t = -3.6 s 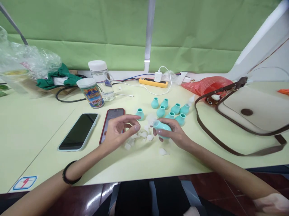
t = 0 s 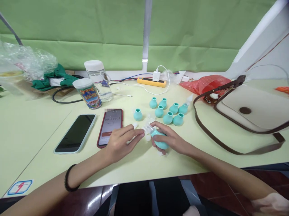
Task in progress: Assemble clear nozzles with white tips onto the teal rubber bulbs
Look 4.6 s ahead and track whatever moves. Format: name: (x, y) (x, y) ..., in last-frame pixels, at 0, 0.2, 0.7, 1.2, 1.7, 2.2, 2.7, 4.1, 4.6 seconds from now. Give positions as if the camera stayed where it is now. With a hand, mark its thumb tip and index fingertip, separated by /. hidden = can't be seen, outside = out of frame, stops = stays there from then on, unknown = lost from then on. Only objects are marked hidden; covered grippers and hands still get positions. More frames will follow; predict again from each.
teal rubber bulb: (160, 140) (160, 146) (159, 146) (159, 148) (160, 149) (159, 150) (158, 150) (158, 146) (156, 147)
clear plastic nozzle: (150, 130) (147, 134) (148, 135) (147, 137) (146, 138) (145, 139) (144, 141) (144, 137) (144, 141)
white cone tip: hidden hidden hidden hidden (127, 136) (130, 140) (129, 140) (130, 131) (137, 137)
left hand: (141, 135)/(143, 133) (141, 135)/(143, 134) (139, 137)/(143, 136) (142, 140)/(144, 138) (146, 139)/(145, 131) (147, 145)/(147, 138) (147, 150)/(147, 139) (134, 127)/(139, 120) (135, 125)/(136, 111)
right hand: (153, 138)/(150, 133) (151, 141)/(147, 137) (150, 140)/(147, 139) (149, 141)/(146, 140) (149, 144)/(143, 139) (150, 150)/(146, 145) (150, 152)/(144, 144) (149, 146)/(146, 142) (146, 148)/(143, 146)

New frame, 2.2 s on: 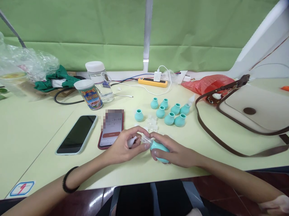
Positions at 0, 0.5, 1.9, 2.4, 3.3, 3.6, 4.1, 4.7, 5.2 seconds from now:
teal rubber bulb: (161, 152) (160, 152) (159, 148) (158, 149) (161, 148) (163, 151) (161, 150) (167, 122) (177, 124)
clear plastic nozzle: (147, 140) (146, 143) (145, 138) (146, 143) (149, 140) (150, 142) (149, 141) (168, 115) (176, 117)
white cone tip: (131, 142) (130, 141) (131, 133) (139, 139) (141, 135) (143, 137) (142, 136) (170, 111) (176, 112)
left hand: (149, 146)/(149, 139) (148, 152)/(149, 140) (136, 128)/(140, 121) (136, 126)/(137, 112) (142, 132)/(151, 135) (144, 134)/(152, 135) (144, 133)/(151, 133) (139, 130)/(145, 128) (140, 137)/(148, 131)
right hand: (152, 152)/(147, 147) (152, 154)/(145, 146) (150, 148)/(147, 144) (148, 150)/(144, 147) (151, 147)/(146, 144) (151, 148)/(147, 148) (151, 148)/(146, 145) (166, 120)/(167, 116) (176, 121)/(173, 111)

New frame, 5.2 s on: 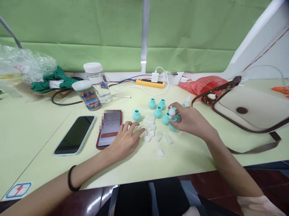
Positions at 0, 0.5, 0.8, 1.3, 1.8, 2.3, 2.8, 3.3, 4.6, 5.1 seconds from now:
clear plastic nozzle: (173, 117) (178, 119) stops
white cone tip: (172, 112) (180, 117) stops
clear plastic nozzle: (168, 138) (168, 138) (168, 138) (159, 136) (150, 133) (148, 136) (148, 139) (148, 143) (149, 141) (150, 131)
left hand: (138, 137)/(146, 130) (145, 144)/(152, 137) (140, 138)/(145, 133) (139, 137)/(140, 137) (141, 134)/(140, 132) (143, 140)/(145, 136) (142, 141)/(146, 136) (144, 147)/(141, 145) (145, 145)/(149, 142) (138, 118)/(136, 107)
right hand: (172, 120)/(170, 111) (172, 121)/(173, 113) (166, 122)/(167, 112) (161, 138)/(158, 139) (150, 138)/(150, 132) (150, 139)/(153, 135) (149, 139)/(152, 137) (148, 138)/(154, 141) (149, 143)/(149, 138) (155, 131)/(153, 127)

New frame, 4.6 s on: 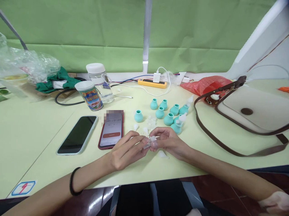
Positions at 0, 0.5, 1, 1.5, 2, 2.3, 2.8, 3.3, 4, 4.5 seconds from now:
teal rubber bulb: (139, 116) (139, 116) (138, 121) (135, 135) (134, 138) (134, 139) (136, 141) (138, 146) (125, 132) (128, 138)
clear plastic nozzle: (151, 142) (152, 132) (155, 130) (153, 132) (150, 135) (150, 137) (152, 141) (152, 144) (140, 125) (144, 134)
white cone tip: hidden hidden hidden hidden hidden hidden hidden hidden (150, 139) (154, 134)
left hand: (147, 146)/(151, 143) (140, 118)/(138, 107) (142, 123)/(139, 119) (143, 138)/(144, 129) (146, 142)/(145, 133) (146, 142)/(145, 134) (148, 148)/(146, 138) (147, 151)/(147, 140) (137, 132)/(135, 123) (142, 139)/(141, 133)
right hand: (151, 144)/(151, 138) (157, 132)/(155, 128) (156, 129)/(153, 127) (152, 139)/(153, 131) (155, 141)/(147, 128) (154, 144)/(153, 137) (154, 146)/(150, 141) (153, 147)/(153, 146) (152, 144)/(149, 138) (155, 140)/(153, 132)

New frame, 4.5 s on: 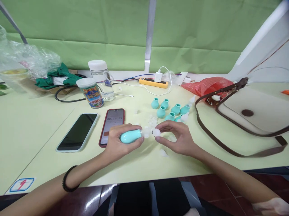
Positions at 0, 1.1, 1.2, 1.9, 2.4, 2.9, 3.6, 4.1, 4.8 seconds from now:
teal rubber bulb: (131, 136) (133, 140) (134, 139) (135, 101) (137, 104) stops
clear plastic nozzle: (146, 132) (148, 140) (149, 138) (136, 93) (136, 98) stops
white cone tip: (156, 132) (157, 140) (158, 136) (136, 88) (136, 94) stops
clear plastic nozzle: hidden hidden hidden hidden hidden hidden (145, 130) (147, 134) (151, 137)
left hand: (143, 137)/(143, 131) (145, 145)/(146, 138) (147, 143)/(147, 136) (137, 97)/(134, 97) (136, 102)/(133, 94) (137, 111)/(137, 106) (144, 133)/(143, 127) (147, 139)/(146, 131) (149, 143)/(148, 136)
right hand: (156, 139)/(155, 131) (154, 147)/(156, 144) (155, 144)/(155, 136) (155, 142)/(153, 141) (152, 137)/(146, 135) (151, 136)/(147, 134) (153, 131)/(151, 130) (153, 134)/(148, 133) (154, 140)/(148, 135)

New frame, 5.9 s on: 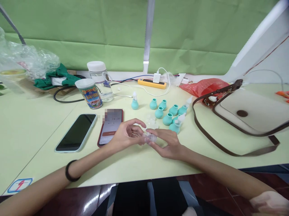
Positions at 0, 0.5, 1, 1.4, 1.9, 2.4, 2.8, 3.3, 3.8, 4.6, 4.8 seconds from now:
teal rubber bulb: (159, 113) (159, 113) (156, 108) (138, 138) (136, 142) (136, 144) (136, 145) (140, 141) (164, 138) (158, 142) (159, 142)
clear plastic nozzle: (150, 137) (153, 138) (156, 137) (159, 125) (153, 140) (151, 139) (150, 142) (154, 135) (161, 124) (148, 139) (148, 138)
left hand: (149, 137)/(146, 129) (161, 115)/(164, 110) (155, 103)/(155, 103) (148, 134)/(143, 127) (147, 148)/(145, 140) (148, 147)/(145, 140) (147, 148)/(145, 139) (147, 144)/(146, 135) (135, 135)/(137, 127) (141, 137)/(143, 134) (138, 133)/(140, 130)
right hand: (150, 143)/(147, 133) (152, 140)/(148, 133) (153, 144)/(148, 134) (157, 132)/(150, 122) (156, 143)/(153, 137) (151, 142)/(149, 140) (149, 141)/(148, 145) (151, 146)/(147, 138) (161, 126)/(156, 126) (147, 145)/(146, 144) (148, 145)/(148, 143)

